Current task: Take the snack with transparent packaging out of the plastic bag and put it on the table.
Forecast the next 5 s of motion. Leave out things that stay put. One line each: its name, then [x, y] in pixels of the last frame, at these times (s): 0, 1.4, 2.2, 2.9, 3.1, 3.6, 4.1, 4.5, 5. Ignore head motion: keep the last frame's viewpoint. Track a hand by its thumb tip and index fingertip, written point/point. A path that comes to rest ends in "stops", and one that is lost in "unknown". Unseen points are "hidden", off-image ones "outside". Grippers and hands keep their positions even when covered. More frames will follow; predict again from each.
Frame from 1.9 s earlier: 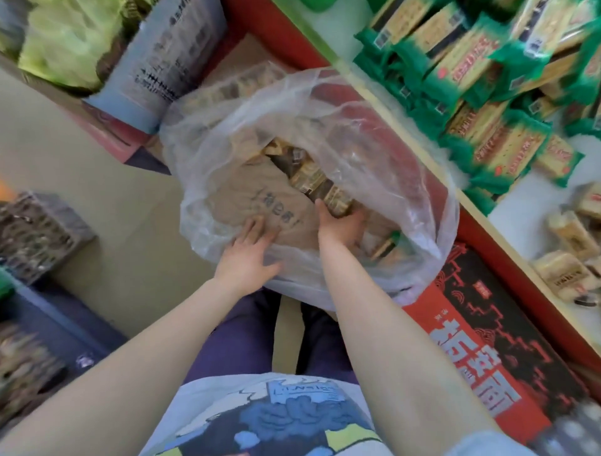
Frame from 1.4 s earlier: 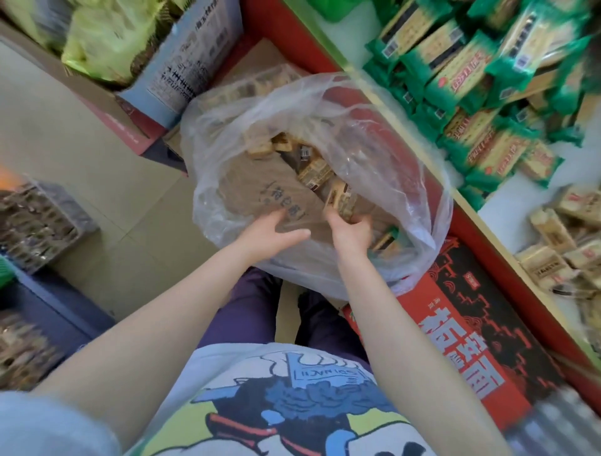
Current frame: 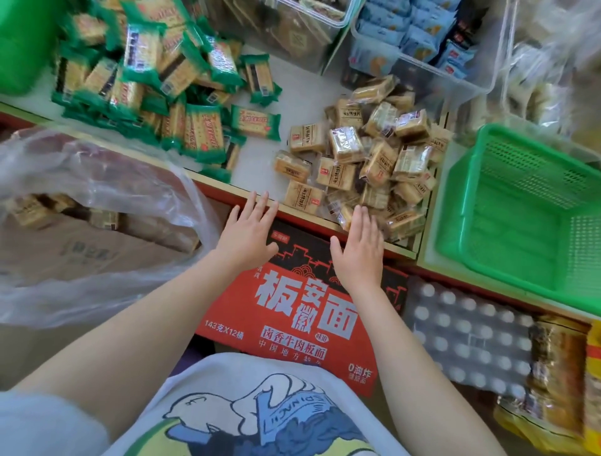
translucent plastic bag: [99, 230] [143, 230] [134, 226] [145, 231] [135, 224] [89, 232] stops
clear-wrapped biscuit pack: hidden hidden [71, 219] [72, 220] [98, 244] [152, 197] [352, 200] [333, 200] [363, 205]
left hand: [276, 241]/[274, 197] [9, 207]/outside outside outside outside [86, 186]/[88, 176] [302, 192]/[294, 167] [305, 216]/[301, 174] [142, 236]/[135, 215]
right hand: [335, 236]/[362, 207] [14, 188]/[22, 190] [8, 206]/[30, 208] [29, 216]/[35, 219] [57, 236]/[68, 235] [120, 189]/[130, 177] [350, 208]/[366, 194] [347, 216]/[347, 202] [198, 229]/[203, 218]

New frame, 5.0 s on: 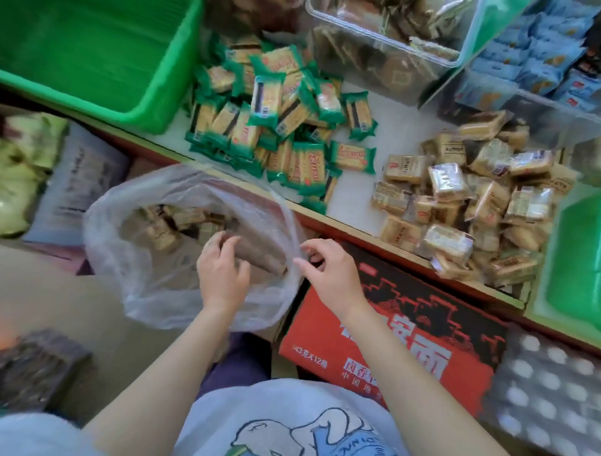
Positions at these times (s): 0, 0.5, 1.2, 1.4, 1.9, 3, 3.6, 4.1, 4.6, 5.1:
translucent plastic bag: [193, 246] [219, 242] [195, 251] [195, 251] [195, 251] [195, 251] [216, 237] [195, 251] stops
clear-wrapped biscuit pack: [161, 235] [156, 234] [152, 241] [195, 221] [473, 248] [494, 244] stops
clear-wrapped biscuit pack: [210, 232] [210, 232] [210, 232] [210, 232] [210, 232] [210, 232] [207, 234] [203, 258] [437, 243] [514, 188]
left hand: [241, 261]/[235, 241] [138, 285]/[117, 257] [120, 266]/[108, 240] [175, 221]/[172, 211] [474, 241]/[453, 221] [238, 267]/[227, 252] [177, 283]/[172, 270] [184, 251]/[189, 242] [412, 234]/[404, 224] [417, 240]/[397, 210]
right hand: [297, 261]/[300, 250] [150, 244]/[169, 236] [148, 261]/[155, 237] [184, 255]/[198, 217] [461, 261]/[491, 250] [294, 274]/[292, 272] [192, 229]/[224, 226] [211, 238]/[205, 254] [447, 251]/[436, 253] [504, 236]/[506, 229]

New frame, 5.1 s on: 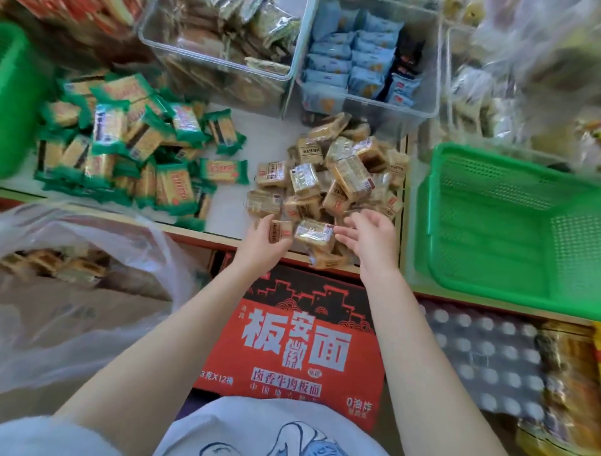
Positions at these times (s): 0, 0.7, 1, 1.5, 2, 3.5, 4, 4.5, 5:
translucent plastic bag: [85, 301] [85, 301] [98, 278] [86, 298] [86, 298] [115, 279] [72, 293] stops
clear-wrapped biscuit pack: [81, 271] [81, 271] [88, 273] [53, 268] [340, 183] hidden hidden [363, 153] [363, 153]
clear-wrapped biscuit pack: hidden hidden [95, 249] hidden hidden [30, 259] outside [192, 232] [367, 187]
left hand: [291, 238]/[274, 214] [54, 322]/[47, 318] [58, 333]/[53, 321] [39, 261]/[55, 268] [297, 216]/[284, 193] [52, 326]/[42, 309] [26, 279]/[47, 287] [240, 215]/[235, 210] [312, 242]/[295, 212]
right hand: [352, 220]/[358, 214] [67, 295]/[85, 282] [83, 285]/[108, 270] [54, 263]/[56, 270] [332, 205]/[349, 190] [68, 276]/[57, 247] [31, 311]/[27, 305] [221, 252]/[234, 217] [355, 205]/[362, 187]

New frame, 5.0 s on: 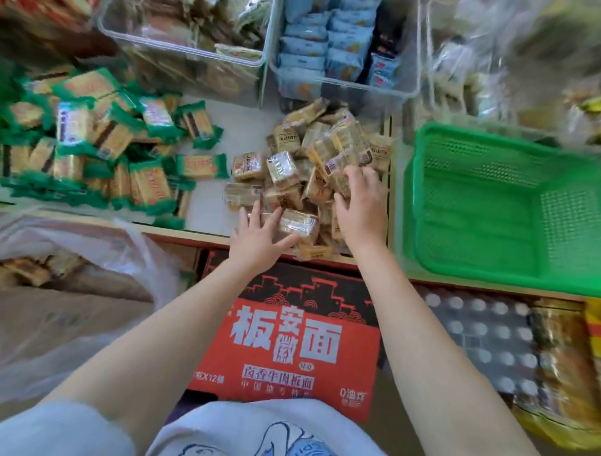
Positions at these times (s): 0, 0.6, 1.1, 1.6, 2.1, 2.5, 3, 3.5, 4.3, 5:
translucent plastic bag: [75, 301] [75, 301] [81, 286] [84, 284] [84, 280] [85, 279] [54, 301] stops
clear-wrapped biscuit pack: [62, 264] [62, 264] [62, 264] [62, 264] [62, 264] [64, 256] [55, 300] [188, 234] [299, 199] [274, 225]
left hand: [298, 235]/[279, 205] [137, 274]/[140, 268] [38, 339]/[44, 324] [53, 335]/[41, 322] [51, 336]/[39, 321] [48, 337]/[39, 321] outside/[21, 321] [168, 217]/[165, 221] [271, 233]/[265, 212] [65, 332]/[60, 324]
right hand: [339, 194]/[345, 175] [178, 250]/[187, 236] [80, 290]/[79, 256] [90, 297]/[108, 273] [56, 272]/[65, 274] [46, 265]/[63, 269] [48, 303]/[56, 299] [161, 259]/[180, 229] [300, 228]/[309, 211] [62, 310]/[84, 284]

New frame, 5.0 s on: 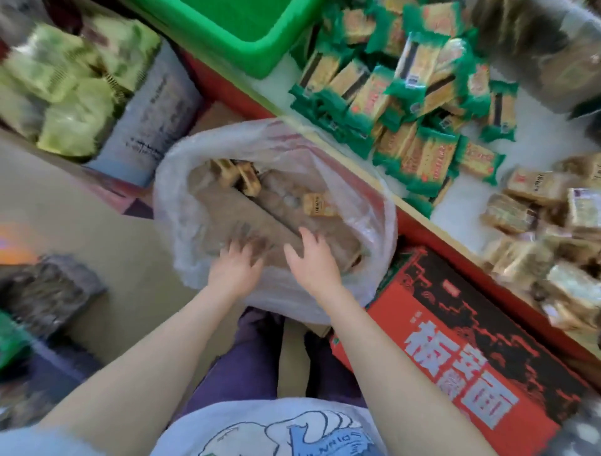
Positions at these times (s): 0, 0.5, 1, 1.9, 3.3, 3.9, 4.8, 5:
clear-wrapped biscuit pack: [319, 204] [312, 205] [294, 234] [597, 298] [576, 246] stops
clear-wrapped biscuit pack: [248, 179] [248, 179] [248, 179] [248, 179] [248, 179] [248, 179] [256, 189] [281, 221]
left hand: [264, 254]/[252, 241] [260, 257]/[254, 239] [264, 219]/[271, 228] outside/[590, 281] [312, 240]/[311, 248] [233, 235]/[227, 215] [233, 232]/[223, 219] [266, 226]/[261, 224]
right hand: [288, 241]/[302, 221] [285, 212]/[310, 191] [266, 245]/[280, 229] outside [383, 256]/[390, 229] [246, 211]/[258, 190] [255, 199]/[265, 193] [289, 229]/[291, 224]

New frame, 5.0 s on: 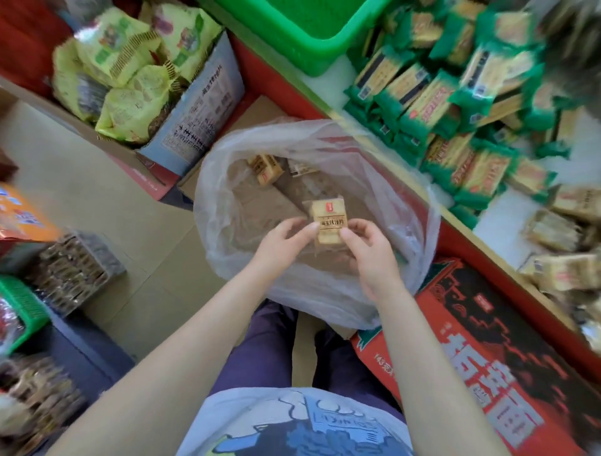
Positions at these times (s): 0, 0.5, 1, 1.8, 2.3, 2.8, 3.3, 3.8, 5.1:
translucent plastic bag: [316, 221] [316, 221] [316, 221] [330, 221] [333, 221] [302, 219] [302, 219] [302, 219] [336, 217]
clear-wrapped biscuit pack: [330, 221] [576, 303] outside hidden hidden outside outside outside hidden
clear-wrapped biscuit pack: [266, 168] [266, 168] [266, 168] [266, 168] [276, 180] [420, 240] outside outside hidden
left hand: [319, 225]/[309, 222] outside/[591, 303] [574, 297]/[562, 254] [268, 245]/[258, 219] [266, 245]/[260, 224] [421, 233]/[417, 220] [577, 313]/[582, 269] [567, 323]/[581, 279] [299, 156]/[290, 115]
right hand: [342, 231]/[343, 225] [576, 328]/outside outside [302, 207]/[309, 194] [279, 190]/[285, 189] [435, 251]/[450, 232] outside outside [312, 136]/[320, 106]

